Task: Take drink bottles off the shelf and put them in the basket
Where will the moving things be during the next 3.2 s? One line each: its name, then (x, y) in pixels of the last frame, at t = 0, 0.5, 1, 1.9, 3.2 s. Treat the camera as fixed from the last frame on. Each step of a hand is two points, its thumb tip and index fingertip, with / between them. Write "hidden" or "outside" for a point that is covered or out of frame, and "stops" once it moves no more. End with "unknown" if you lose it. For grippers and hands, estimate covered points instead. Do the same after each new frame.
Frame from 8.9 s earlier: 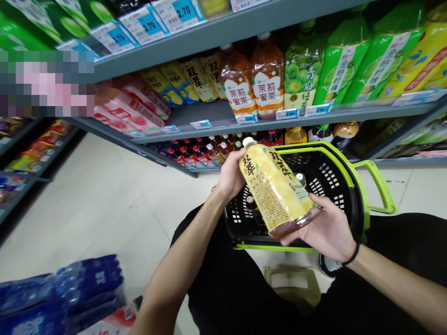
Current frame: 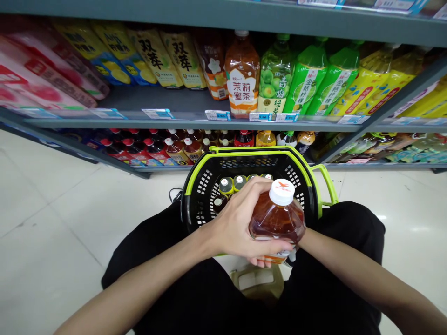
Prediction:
orange-label jasmine honey tea bottle: (277, 223) (273, 211) (263, 186) (266, 179) (285, 194)
left hand: (292, 258)/(282, 193) (266, 237)/(270, 173) (251, 221)/(252, 157) (257, 190)/(243, 160) (271, 228)/(284, 178)

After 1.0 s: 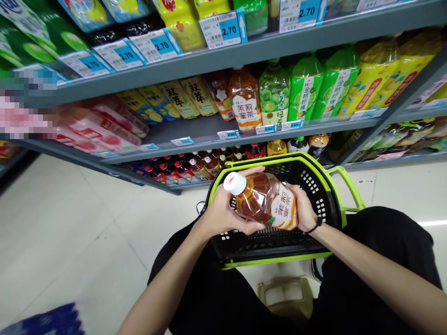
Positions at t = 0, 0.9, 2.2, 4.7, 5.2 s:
orange-label jasmine honey tea bottle: (264, 198) (266, 191) (281, 206) (280, 226) (260, 230)
left hand: (262, 231)/(257, 170) (263, 201)/(251, 173) (283, 238)/(287, 187) (279, 235)/(269, 223) (255, 233)/(257, 231)

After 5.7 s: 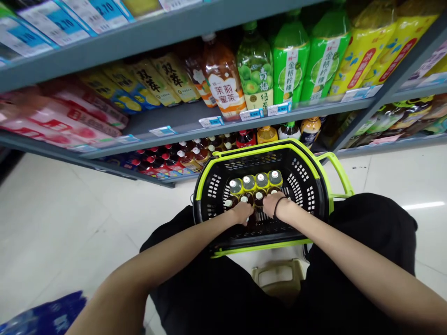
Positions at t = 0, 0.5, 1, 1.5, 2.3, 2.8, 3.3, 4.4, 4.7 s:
orange-label jasmine honey tea bottle: (223, 81) (223, 81) (227, 87) (215, 90) (225, 171) (249, 184) (249, 206) (237, 197) (240, 193)
left hand: (253, 222)/(250, 216) (221, 117)/(227, 122) (235, 55)/(212, 59) (200, 59)/(199, 74) (209, 161)/(208, 141) (248, 189)/(233, 158) (250, 210)/(242, 174) (224, 173)/(221, 158) (220, 161)/(222, 160)
right hand: (260, 213)/(262, 205) (262, 216)/(264, 212) (263, 219)/(259, 211) (262, 215)/(261, 209) (274, 151)/(262, 165) (257, 174)/(244, 182) (253, 189)/(239, 211) (250, 183)/(230, 197) (255, 181)/(233, 189)

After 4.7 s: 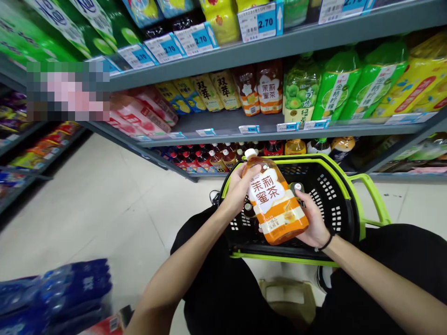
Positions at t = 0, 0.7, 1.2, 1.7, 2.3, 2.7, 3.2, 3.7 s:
orange-label jasmine honey tea bottle: (273, 199) (272, 199) (269, 201) (274, 206) (272, 208) (290, 207) (293, 206) (288, 200)
left hand: (263, 166)/(260, 166) (262, 169)/(270, 160) (262, 170)/(270, 168) (261, 173)/(268, 167) (261, 166)/(270, 173) (279, 212)/(281, 163) (281, 223)/(277, 164) (283, 218)/(282, 178)
right hand: (293, 190)/(266, 194) (273, 214)/(275, 188) (270, 219)/(273, 192) (288, 198)/(267, 206) (269, 220)/(269, 205) (305, 181)/(270, 193) (303, 181)/(278, 189) unknown

